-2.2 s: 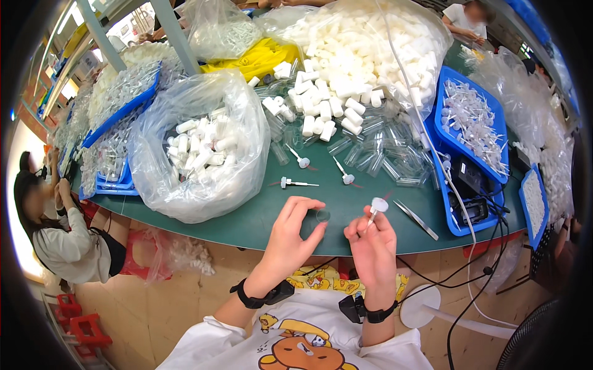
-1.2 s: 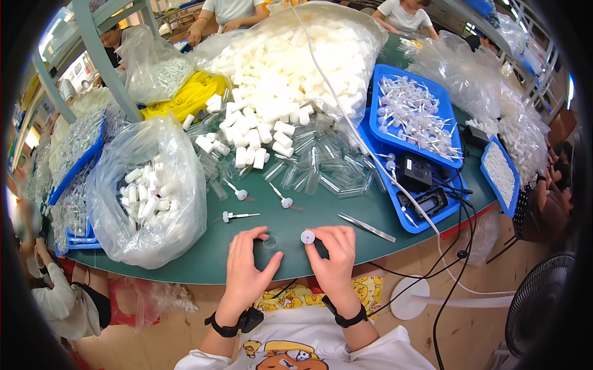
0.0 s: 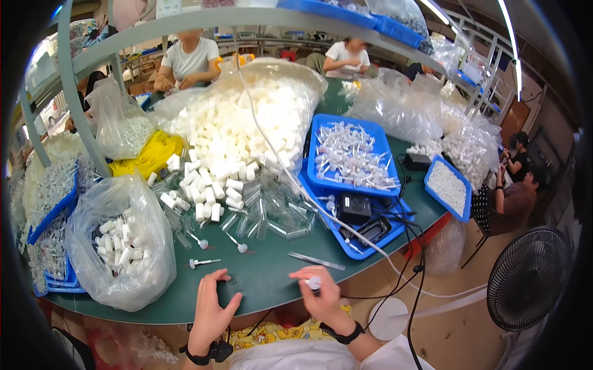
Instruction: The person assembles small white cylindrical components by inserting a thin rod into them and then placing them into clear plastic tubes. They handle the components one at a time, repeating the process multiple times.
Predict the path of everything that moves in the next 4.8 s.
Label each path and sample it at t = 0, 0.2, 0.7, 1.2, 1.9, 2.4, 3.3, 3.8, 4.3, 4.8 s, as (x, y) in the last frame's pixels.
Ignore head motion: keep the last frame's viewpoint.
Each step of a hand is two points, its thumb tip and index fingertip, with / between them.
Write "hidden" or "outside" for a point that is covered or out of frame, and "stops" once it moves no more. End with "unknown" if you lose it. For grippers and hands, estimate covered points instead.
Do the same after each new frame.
thin white rod with round cap: (314, 282) (382, 195) hidden hidden hidden hidden hidden hidden hidden hidden
bunch of capped white rods: hidden hidden hidden hidden hidden hidden hidden (360, 159) (368, 147) (371, 128)
left hand: (239, 298)/(224, 273) (238, 296)/(226, 271) (241, 296)/(234, 279) stops
right hand: (300, 279)/(298, 276) (371, 210)/(370, 207) (370, 152)/(382, 147) (347, 174)/(357, 152) (364, 174)/(365, 157) (342, 163)/(365, 154) (350, 172)/(354, 154) (351, 172)/(355, 154) (360, 149)/(366, 144) (368, 119)/(370, 122)

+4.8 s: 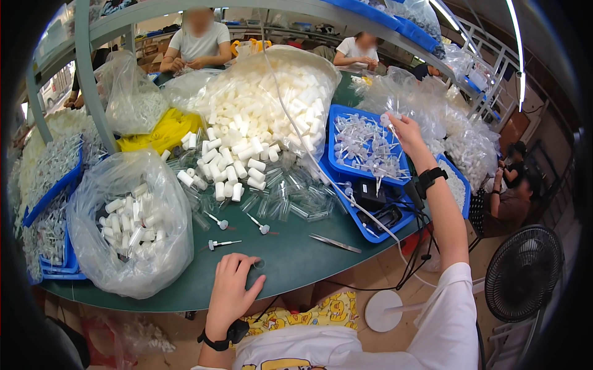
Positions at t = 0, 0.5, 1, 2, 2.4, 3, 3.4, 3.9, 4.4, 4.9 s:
bunch of capped white rods: (388, 122) (256, 196) (238, 218) stops
thin white rod with round cap: hidden hidden hidden (378, 177) (285, 223) stops
thin white rod with round cap: hidden hidden hidden (380, 181) (287, 227) (288, 234) stops
right hand: (386, 113)/(386, 116) (248, 204)/(247, 187) (273, 219)/(264, 194) (382, 193)/(378, 187) (288, 252)/(287, 234) (318, 270)/(320, 270) (344, 265)/(347, 268) (345, 286)/(362, 283) (346, 327)/(369, 315) (348, 340)/(368, 327)

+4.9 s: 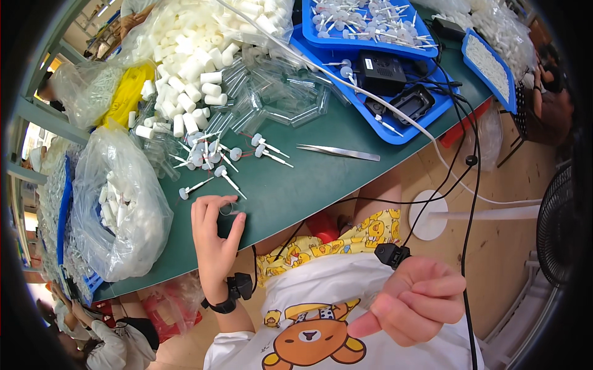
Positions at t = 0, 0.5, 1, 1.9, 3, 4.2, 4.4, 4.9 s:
thin white rod with round cap: (266, 154) (266, 154) (266, 154) (259, 154) (281, 159) (284, 208) (281, 217) (272, 233)
white foam cylinder: hidden hidden hidden hidden hidden (246, 240) (249, 236) (260, 245)
left hand: (240, 218)/(233, 202) (241, 217)/(232, 202) (244, 217)/(235, 201) (255, 227)/(233, 198) (194, 95)/(183, 109) (256, 249)/(239, 231) (261, 250)/(241, 227) (269, 257)/(248, 236)
right hand: (338, 330)/(374, 311) (337, 337)/(372, 315) (348, 279)/(339, 255) (284, 173)/(268, 150) (283, 156)/(281, 144) (295, 208)/(289, 170) (299, 226)/(287, 195) (289, 248)/(279, 214)

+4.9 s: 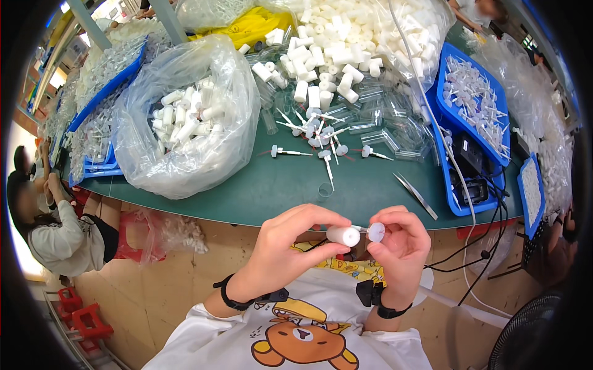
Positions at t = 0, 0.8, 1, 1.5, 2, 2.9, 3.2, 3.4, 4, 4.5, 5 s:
thin white rod with round cap: (372, 231) (363, 241) (362, 244) (368, 231) (355, 231) (357, 252) (359, 251) (354, 253) (363, 253) (368, 246) (359, 241)
white foam cylinder: (344, 236) (347, 240) (347, 246) (351, 244) (339, 235) (341, 250) (347, 251) (346, 254) (350, 247) (350, 249) (347, 256)
left hand: (342, 248)/(341, 224) (340, 250)/(342, 235) (339, 255)/(342, 240) (348, 253)/(346, 240) (341, 241)/(343, 228) (343, 252)/(353, 233) (344, 254)/(358, 239) (340, 251)/(356, 241) (347, 258)/(352, 236) (351, 259)/(357, 237) (340, 248)/(360, 240)
right hand: (363, 249)/(378, 218) (347, 256)/(366, 233) (349, 260)/(366, 234) (355, 245)/(372, 223) (342, 248)/(365, 229) (342, 263)/(365, 251) (343, 263)/(367, 251) (342, 265)/(363, 253) (346, 263)/(367, 246) (349, 260)/(374, 240) (379, 240)/(348, 221)

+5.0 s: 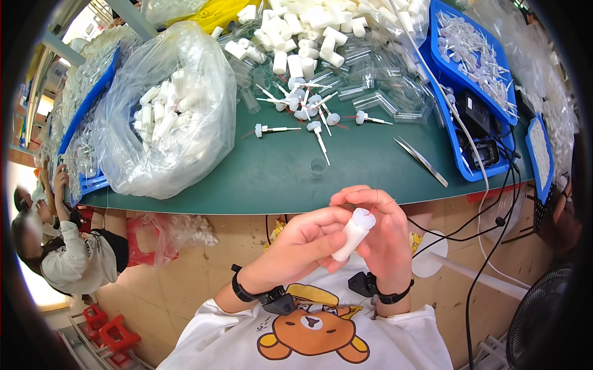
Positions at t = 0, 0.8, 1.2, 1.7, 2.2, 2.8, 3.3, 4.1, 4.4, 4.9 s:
thin white rod with round cap: (363, 220) (363, 232) (360, 231) (356, 234) (355, 228) (362, 241) (362, 239) (396, 211) (403, 219) (389, 227)
white foam cylinder: (350, 239) (353, 249) (351, 247) (351, 250) (346, 243) (349, 253) (353, 241) (377, 214) (380, 219) (368, 227)
clear plastic tube: (318, 166) (318, 166) (318, 166) (318, 166) (318, 166) (318, 166) (318, 166) (321, 168) (334, 214) (339, 227)
left hand: (341, 231)/(364, 218) (334, 233)/(365, 234) (342, 238)/(363, 227) (347, 245)/(367, 232) (338, 228)/(351, 218) (344, 245)/(362, 238) (345, 246)/(347, 225) (329, 184)/(318, 160) (348, 224)/(351, 195) (350, 242)/(358, 209)
right hand: (385, 218)/(347, 198) (368, 228)/(344, 223) (364, 232)/(343, 222) (362, 235)/(337, 224) (354, 242)/(343, 213) (360, 257)/(350, 226) (340, 264)/(354, 219) (372, 223)/(382, 204) (368, 230)/(384, 208) (355, 237)/(372, 216)

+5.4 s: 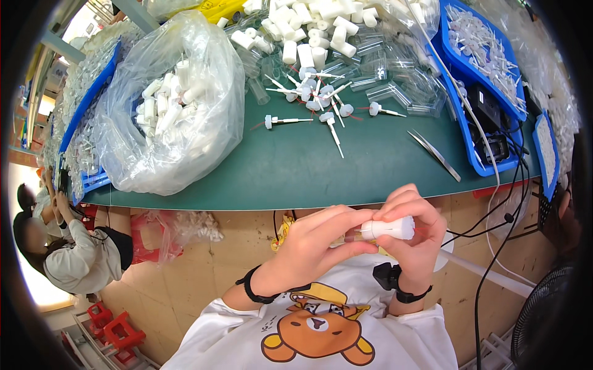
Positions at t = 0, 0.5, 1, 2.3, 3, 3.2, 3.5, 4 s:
thin white rod with round cap: (403, 228) (395, 229) (377, 225) (339, 230) (333, 241) (333, 244) (332, 224) (334, 230)
white foam cylinder: (381, 229) (372, 233) (360, 232) (335, 248) (331, 252) (331, 254) (332, 236) (333, 247)
clear plastic tube: (350, 235) (352, 237) (356, 235) (334, 253) (330, 255) (330, 257) (334, 240) (334, 252)
left hand: (370, 253)/(372, 214) (370, 254)/(372, 217) (370, 243)/(368, 218) (336, 224)/(344, 246) (332, 224)/(332, 253) (332, 222)/(337, 251) (332, 228)/(353, 236) (315, 220)/(354, 248)
right hand: (369, 238)/(383, 217) (383, 246)/(385, 215) (392, 237)/(364, 206) (342, 229)/(307, 222) (347, 232)/(312, 218) (344, 226)/(314, 212) (381, 214)/(321, 202) (384, 213)/(337, 206)

